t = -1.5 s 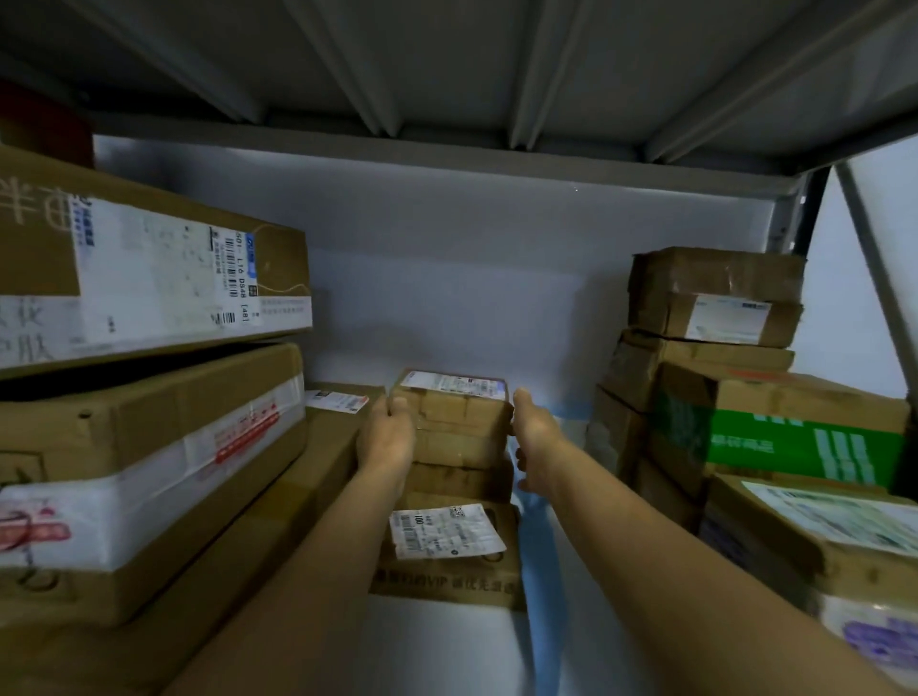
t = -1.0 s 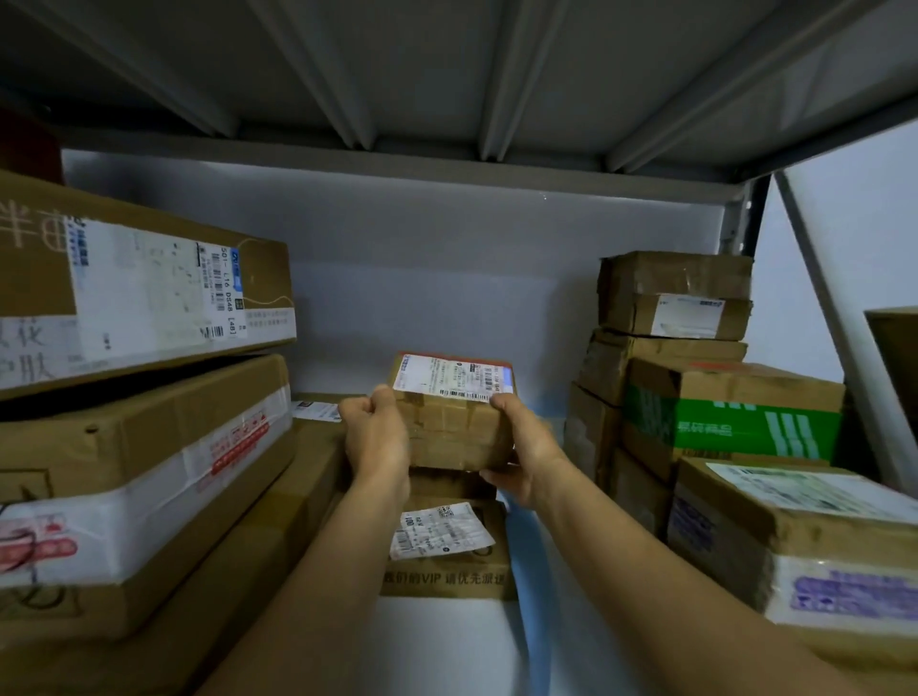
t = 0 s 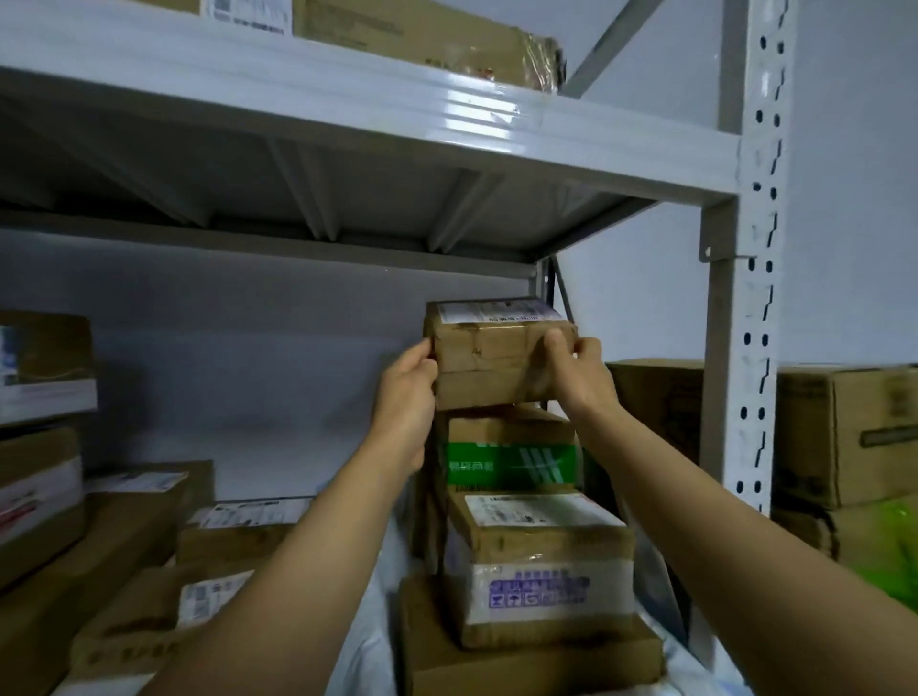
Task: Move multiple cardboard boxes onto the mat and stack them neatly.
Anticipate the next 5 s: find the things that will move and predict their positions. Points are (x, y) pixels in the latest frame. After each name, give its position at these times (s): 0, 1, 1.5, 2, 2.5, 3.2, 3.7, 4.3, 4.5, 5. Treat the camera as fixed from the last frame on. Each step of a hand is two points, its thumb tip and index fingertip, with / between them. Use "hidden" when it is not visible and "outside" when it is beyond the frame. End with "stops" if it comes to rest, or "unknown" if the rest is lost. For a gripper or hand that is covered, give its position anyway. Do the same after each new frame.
flat brown box with VIP print: (172, 617) (232, 608) (244, 606) (276, 524) (314, 467) (306, 458) (286, 436) (338, 383) (440, 359) (533, 384)
stained shallow brown box: (244, 528) (244, 528) (244, 528) (250, 531) (255, 533) (256, 522) (207, 526) (262, 494) (376, 466) (524, 463)
left hand: (426, 361)/(446, 336) (205, 672)/(213, 606) (207, 619)/(212, 583) (213, 525)/(196, 511) (210, 527)/(174, 522) (210, 518)/(173, 519) (135, 487)/(95, 495) (134, 456)/(132, 437) (271, 429)/(275, 416) (468, 420)/(454, 430)
right hand: (551, 328)/(562, 339) (278, 542)/(275, 553) (287, 567)/(292, 581) (309, 507)/(308, 513) (330, 476)/(312, 484) (329, 465)/(311, 478) (333, 458)/(307, 466) (407, 403)/(363, 420) (530, 378)/(493, 395) (675, 391)/(640, 416)

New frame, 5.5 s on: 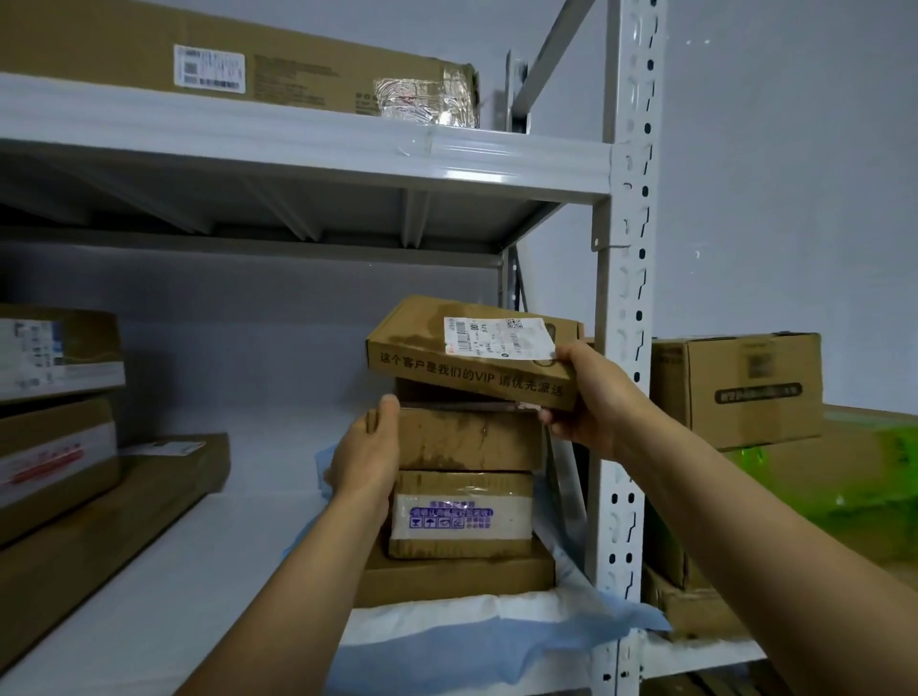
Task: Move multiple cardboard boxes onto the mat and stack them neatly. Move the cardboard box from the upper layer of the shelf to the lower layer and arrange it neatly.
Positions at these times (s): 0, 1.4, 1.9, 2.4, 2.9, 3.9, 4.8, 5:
flat brown box with VIP print: (476, 352) (471, 392) (467, 392) (475, 388) stops
brown box with QR codes and white band: (57, 352) (57, 352) (57, 352) (57, 352) (57, 352) outside outside outside
left hand: (384, 387)/(398, 421) (390, 378)/(389, 396) (394, 378)/(390, 392) (287, 437)/(279, 441) outside outside outside outside
right hand: (555, 354)/(530, 368) (537, 383)/(546, 393) (529, 384)/(547, 381) (371, 398)/(361, 385) (12, 464)/outside outside outside outside

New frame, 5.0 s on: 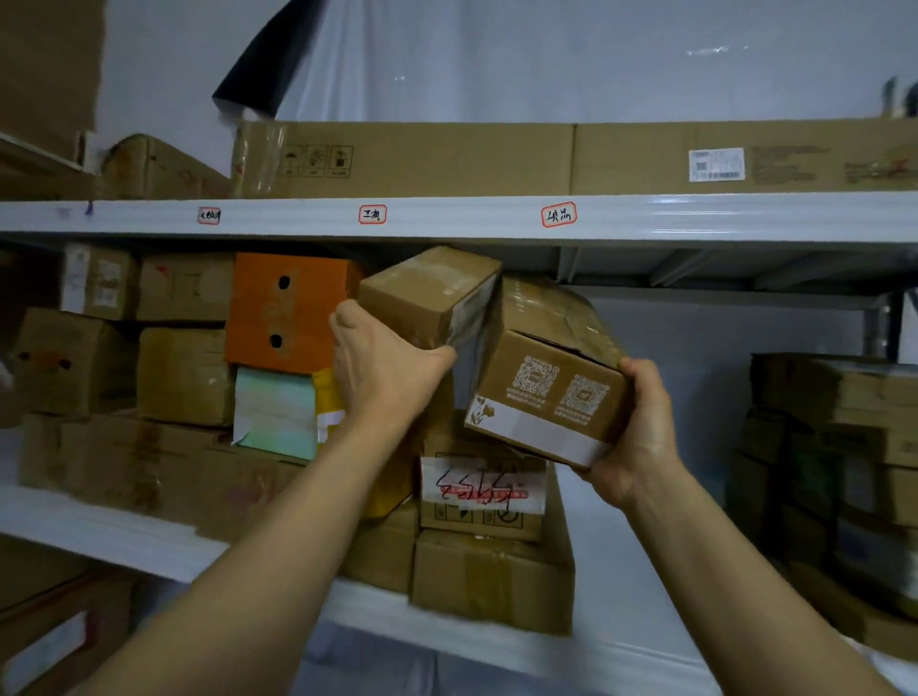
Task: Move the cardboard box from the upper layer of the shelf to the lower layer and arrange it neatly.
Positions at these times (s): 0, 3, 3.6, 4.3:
brown box with QR codes and white band: (551, 376) outside stops
slim brown box with side label: (430, 297) outside stops
brown box with red-printed white tape: (483, 488) (483, 488) (498, 478) (506, 454)
yellow taped box: (376, 459) (376, 459) (376, 459) (376, 430)

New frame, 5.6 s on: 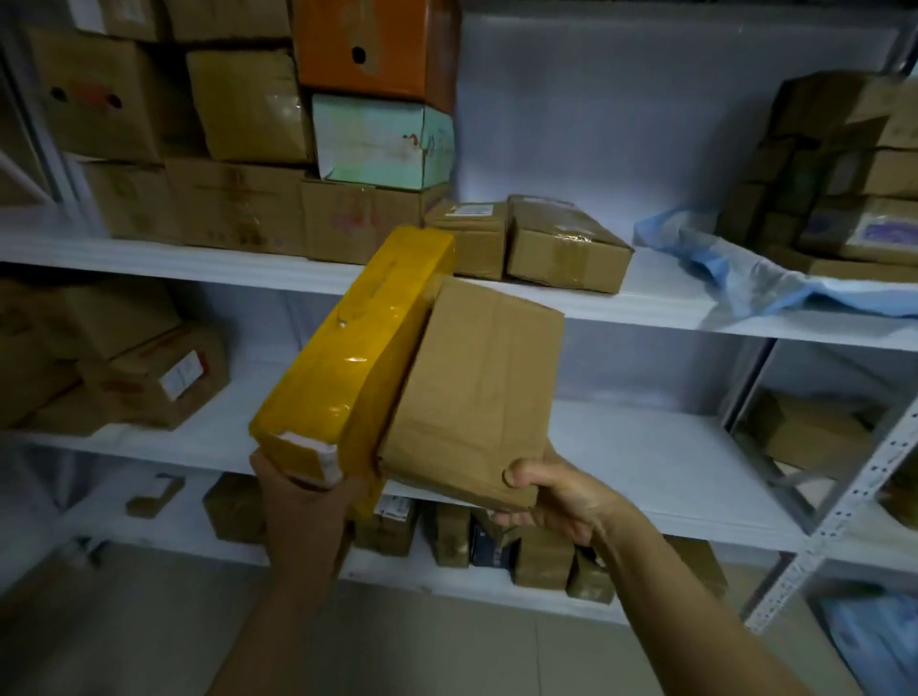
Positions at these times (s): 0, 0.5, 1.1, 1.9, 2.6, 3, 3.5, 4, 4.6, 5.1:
brown box with red-printed white tape: (476, 390) (511, 459) (659, 429) (610, 436) (617, 432) stops
yellow taped box: (359, 359) (426, 443) (591, 399) (567, 417) stops
long brown box with 5081 sticker: (565, 244) (565, 244) (565, 244) (565, 244) (565, 244) (593, 238) (604, 242) (639, 342) (537, 515) (630, 453)
left hand: (375, 472)/(279, 422) (453, 505)/(396, 478) (616, 432)/(584, 424) (589, 459)/(540, 449) (516, 253)/(499, 253) (550, 212)/(547, 243) (590, 267)/(577, 278) (600, 372)/(578, 363) (520, 532)/(516, 534) (611, 452)/(594, 456)
right hand: (503, 488)/(487, 433) (537, 478)/(541, 481) (656, 424)/(696, 417) (615, 424)/(626, 430) (664, 257)/(660, 258) (662, 227)/(648, 260) (653, 295)/(643, 310) (667, 515)/(637, 455) (685, 646)/(663, 594) (742, 546)/(728, 513)

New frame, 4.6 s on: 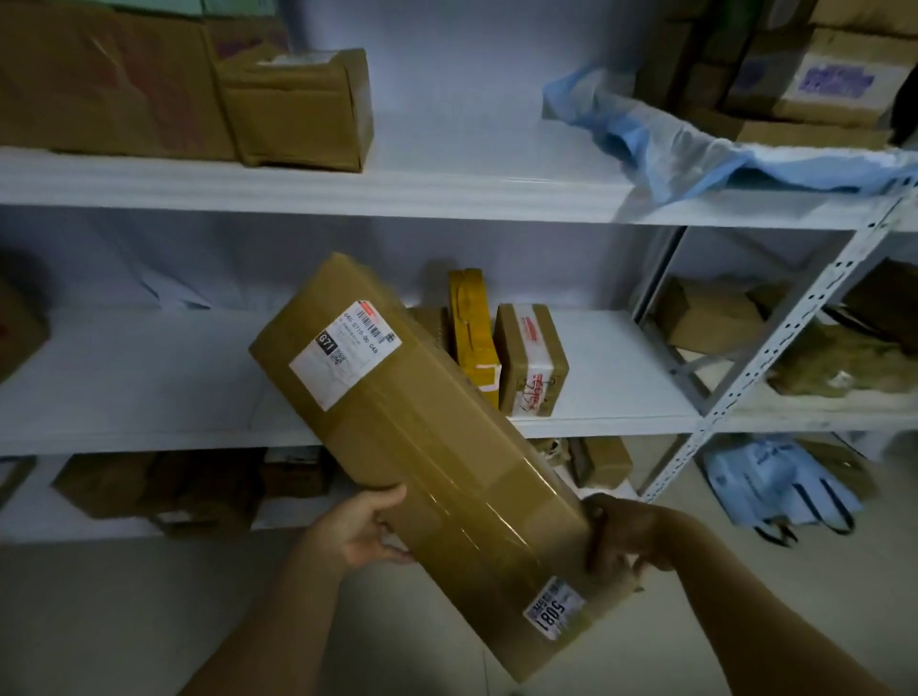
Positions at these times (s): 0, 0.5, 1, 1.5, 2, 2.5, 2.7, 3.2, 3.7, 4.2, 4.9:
brown box with red-printed white tape: (531, 359) (531, 359) (531, 359) (531, 359) (531, 359) (531, 359) (535, 349) (538, 344) (539, 320) stops
long brown box with 5081 sticker: (438, 462) (535, 376) (689, 357) (688, 338) (686, 330) (685, 338) stops
small brown box with shipping label: (298, 108) (298, 108) (298, 108) (298, 108) (298, 108) (298, 108) (298, 108) (298, 108) (298, 108) (316, 119) (446, 314)
left hand: (415, 490)/(416, 486) (519, 377)/(502, 380) (679, 370)/(665, 373) (723, 356)/(706, 379) (715, 354)/(684, 338) (573, 323)/(559, 324) (531, 345)/(503, 347) (536, 348)/(516, 356) (346, 211)/(365, 230) (241, 54)/(246, 96) (435, 344)/(439, 325)
right hand: (594, 578)/(573, 521) (652, 464)/(638, 426) (768, 411)/(774, 390) (712, 364)/(744, 366) (712, 362)/(744, 360) (642, 358)/(645, 366) (581, 365)/(583, 369) (566, 361)/(570, 366) (467, 217)/(476, 259) (372, 44)/(348, 84) (494, 354)/(486, 292)

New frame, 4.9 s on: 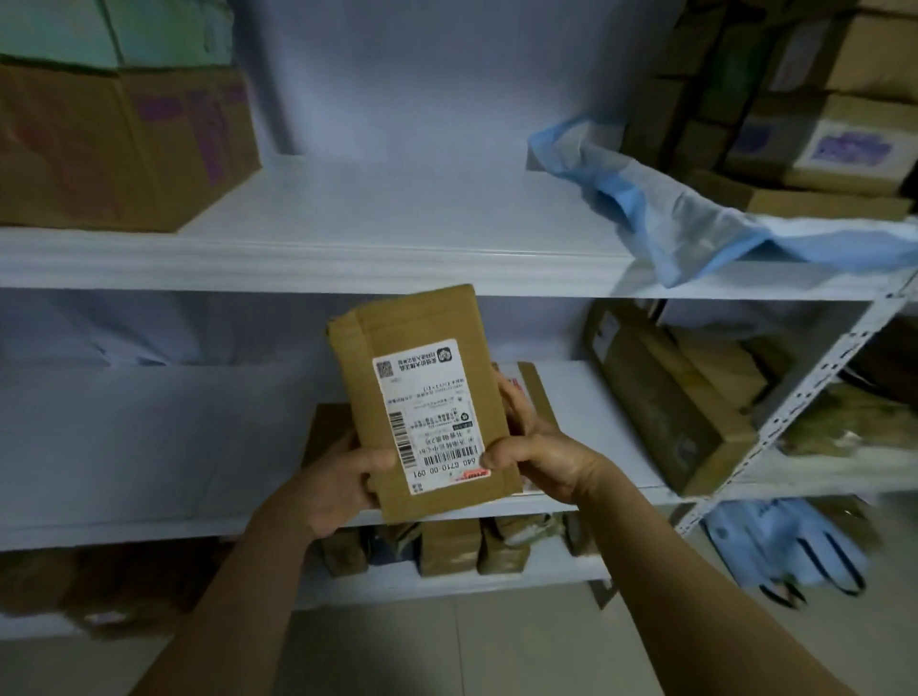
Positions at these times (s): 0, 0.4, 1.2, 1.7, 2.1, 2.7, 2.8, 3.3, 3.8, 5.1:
brown box with red-printed white tape: (531, 402) (533, 419) (602, 415) (606, 405) (607, 409) (607, 409) (607, 409) hidden hidden hidden
yellow taped box: (460, 405) (460, 405) (460, 405) (466, 402) (517, 398) (549, 399) (551, 395) (521, 393) stops
small brown box with shipping label: (423, 402) (600, 386) (651, 414) (655, 424) (655, 424) (655, 424) (655, 424) hidden hidden hidden
orange box with two holes: outside outside outside outside outside outside outside outside outside (135, 62)
left hand: (403, 470)/(414, 419) (536, 383)/(526, 399) (623, 428)/(586, 420) (518, 399)/(471, 390) (540, 431)/(499, 436) (542, 435)/(519, 430) (504, 430)/(500, 440) (117, 222)/(150, 252) outside outside
right hand: (478, 468)/(469, 377) (630, 411)/(632, 400) (646, 422)/(648, 430) (595, 407)/(601, 395) (535, 406)/(532, 391) (563, 415)/(555, 410) (541, 412)/(533, 411) (253, 201)/(238, 217) outside (313, 96)/(233, 120)

